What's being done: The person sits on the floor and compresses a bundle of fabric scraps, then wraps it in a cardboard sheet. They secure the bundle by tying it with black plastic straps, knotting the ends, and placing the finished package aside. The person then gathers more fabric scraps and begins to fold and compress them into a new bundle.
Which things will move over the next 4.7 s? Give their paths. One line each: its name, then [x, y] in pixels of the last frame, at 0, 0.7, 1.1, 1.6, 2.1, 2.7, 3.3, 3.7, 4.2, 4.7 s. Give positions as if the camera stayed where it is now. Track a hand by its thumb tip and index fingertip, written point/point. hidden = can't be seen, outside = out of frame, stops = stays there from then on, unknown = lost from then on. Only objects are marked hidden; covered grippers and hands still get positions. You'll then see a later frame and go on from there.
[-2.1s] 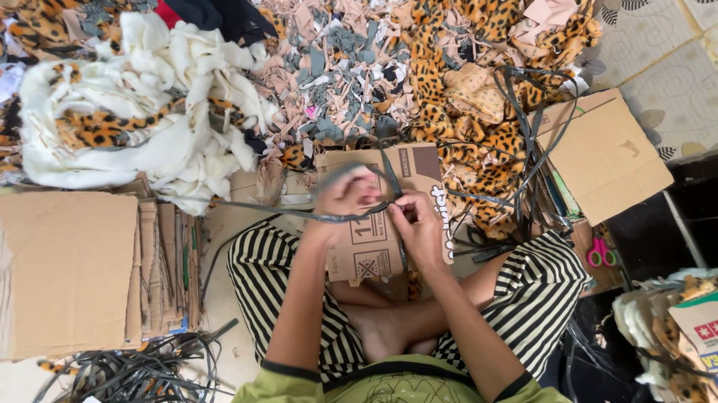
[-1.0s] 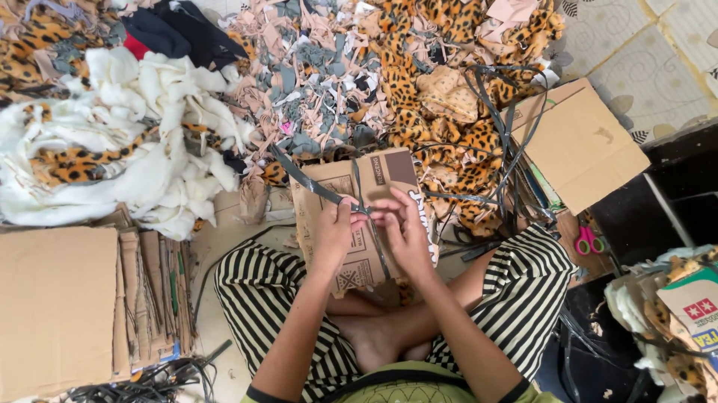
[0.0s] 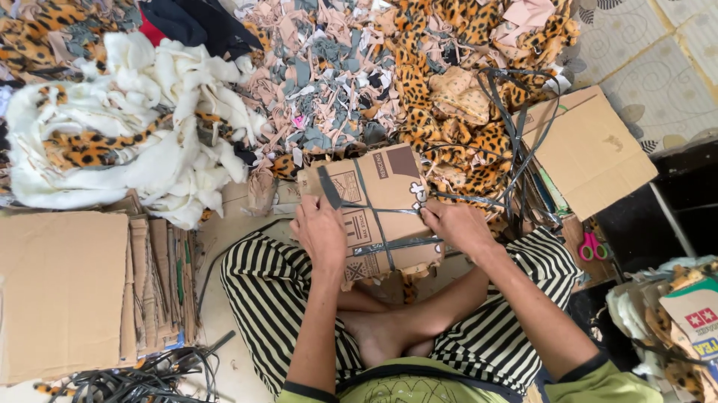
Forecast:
black plastic strap: [372, 209] [371, 212] [375, 227] [366, 195] [369, 198] [373, 204] stops
black plastic strap: [228, 249] [228, 249] [228, 249] [228, 249] [228, 249] [228, 249] [228, 249] [259, 230] [278, 215] [281, 212]
left hand: [335, 211]/[330, 209] [363, 201]/[364, 206] [379, 199]/[375, 200] [371, 184]/[370, 207] [367, 205]/[349, 175] [378, 212]/[377, 213] [377, 239]/[374, 238] [286, 211]/[277, 209] [279, 211]/[275, 213] [284, 206]/[295, 200]
right hand: [425, 215]/[438, 226] [443, 207]/[447, 204] [316, 148]/[289, 149] [371, 204]/[373, 186] [376, 197]/[375, 195] [380, 196]/[384, 207] [361, 153]/[374, 157] [436, 128]/[431, 124] [453, 205]/[453, 200] [498, 183]/[505, 166]

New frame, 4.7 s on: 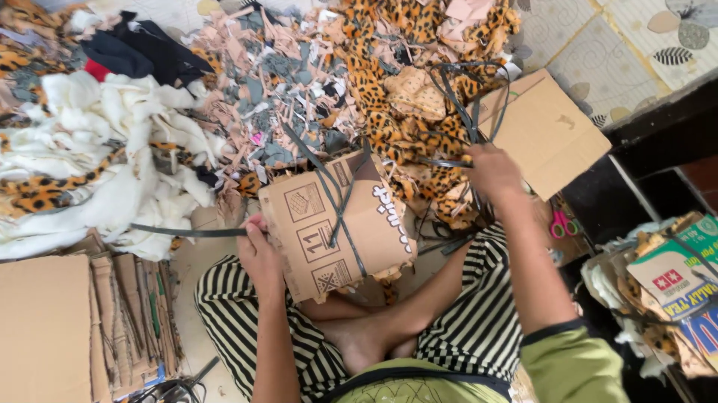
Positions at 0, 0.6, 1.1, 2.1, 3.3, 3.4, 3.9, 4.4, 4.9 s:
black plastic strap: [247, 232] [405, 191] [428, 167] [265, 230] [316, 230] [316, 231] [334, 212] [329, 220] [341, 218]
bunch of leopard-print fabric scraps: [432, 174] [432, 174] [426, 153] [426, 169] stops
left hand: [247, 226]/[258, 218] [281, 213]/[271, 191] [277, 214]/[269, 194] [276, 225]/[289, 225] [361, 213]/[349, 246] [356, 209]/[349, 237] [324, 172]/[346, 195] [312, 220]/[332, 247] [349, 228]/[341, 229]
right hand: [461, 174]/[465, 157] [390, 208]/[388, 214] [425, 181]/[417, 180] [414, 199]/[426, 210] [325, 208]/[322, 203] [339, 187]/[338, 196] [352, 220]/[343, 210] [347, 212]/[345, 219] [346, 215]/[346, 218]

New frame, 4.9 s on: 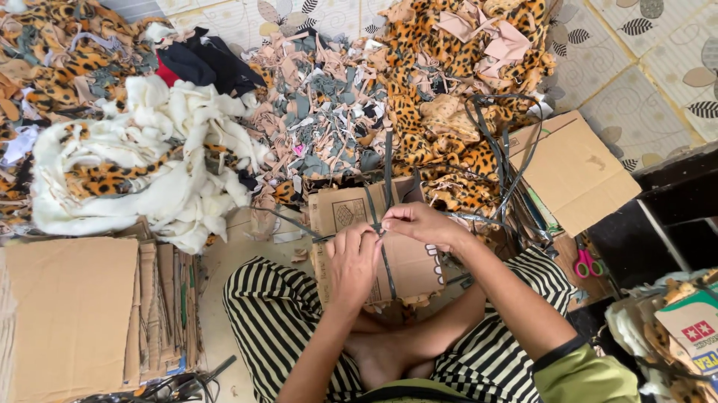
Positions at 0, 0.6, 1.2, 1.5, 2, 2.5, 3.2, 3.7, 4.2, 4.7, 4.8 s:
black plastic strap: [376, 229] [361, 239] [360, 237] [347, 242] [349, 242] [346, 243] [376, 220] [384, 222] [371, 225] stops
left hand: [382, 239]/[375, 240] [323, 267]/[315, 278] [308, 294]/[323, 294] [273, 302]/[270, 320] [248, 302]/[227, 256] [314, 260]/[309, 269] [368, 221]/[371, 217] [388, 235]/[387, 234] [366, 213]/[373, 234] [370, 237]/[346, 197] [365, 236]/[348, 201]
right hand: [380, 227]/[379, 231] [394, 225]/[400, 223] [397, 220]/[400, 219] [390, 221]/[395, 218] [407, 226]/[393, 218] [390, 226]/[394, 225] [388, 227]/[395, 229] [372, 228]/[381, 236] [380, 225]/[378, 220] [370, 226]/[367, 222] [370, 221]/[372, 215]

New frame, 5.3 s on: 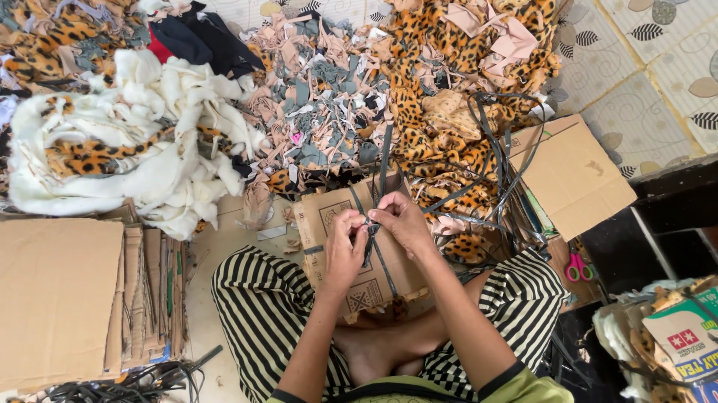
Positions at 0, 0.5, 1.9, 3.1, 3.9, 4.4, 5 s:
black plastic strap: [369, 224] [369, 224] [372, 222] [383, 212] [395, 210] [401, 216] [409, 223]
left hand: [362, 228]/[356, 215] [362, 228]/[358, 219] [374, 250]/[372, 250] [328, 244]/[286, 220] [394, 223]/[395, 218] [401, 222]/[394, 222] [402, 223]/[397, 221]
right hand: [368, 214]/[377, 206] [368, 217]/[376, 211] [374, 210]/[374, 210] [404, 182]/[400, 179] [401, 215]/[401, 210] [406, 229]/[401, 228] [409, 230]/[404, 229]

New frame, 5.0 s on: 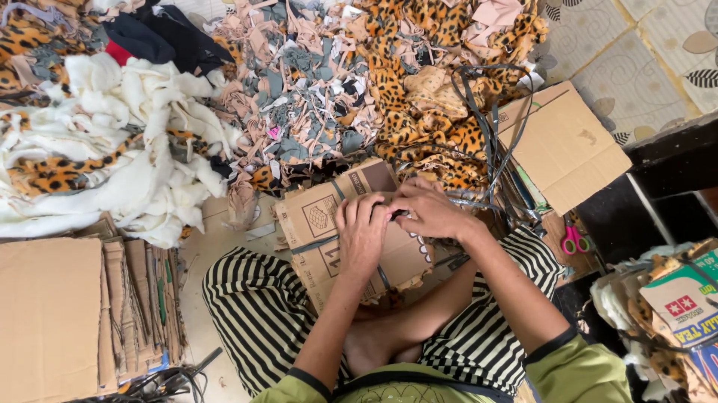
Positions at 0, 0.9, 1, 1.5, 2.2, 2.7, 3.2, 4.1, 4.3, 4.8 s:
cardboard-wrapped bundle of fabric scraps: [353, 233] [353, 233] [353, 233] [351, 237] [357, 237] [357, 245] [500, 224] outside outside outside
black plastic strap: [396, 213] [396, 217] [397, 218] outside stops
left hand: [389, 213]/[384, 212] [386, 214]/[388, 207] [390, 214]/[389, 212] [302, 218]/[276, 204] [292, 234]/[323, 228] [292, 223]/[337, 228] [626, 145]/[583, 200] outside outside outside
right hand: [398, 219]/[393, 218] [385, 251]/[389, 247] [380, 257]/[385, 250] [366, 211]/[363, 181] [397, 196]/[401, 200] [415, 211]/[423, 209] [560, 223]/[527, 226] outside outside outside

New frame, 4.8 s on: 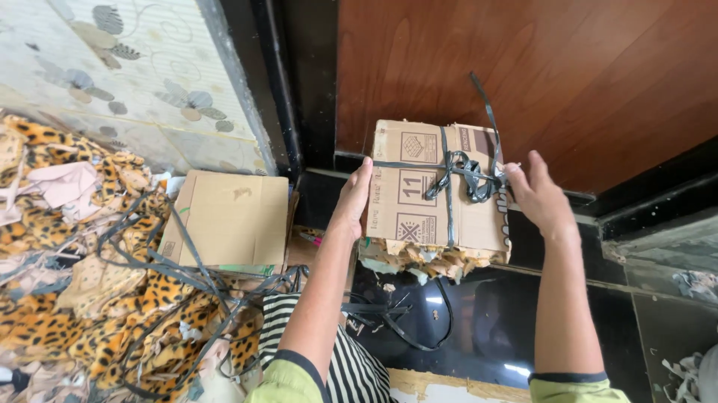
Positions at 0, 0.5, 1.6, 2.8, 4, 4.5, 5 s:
long looped black plastic strap: [179, 272] [179, 272] [179, 272] [179, 272] [196, 287] [166, 327] outside
plain brown cardboard sheet: [230, 219] [230, 219] [230, 219] [233, 219] [247, 227] stops
left hand: [375, 153]/[371, 164] [393, 192]/[371, 186] [411, 200]/[414, 173] [257, 271]/[248, 263] [209, 315]/[223, 310] [140, 378]/[140, 373] outside
right hand: [506, 166]/[529, 153] [459, 185]/[480, 158] [469, 194]/[494, 170] [279, 249]/[301, 234] [215, 312]/[216, 305] outside [257, 334]/[261, 335]

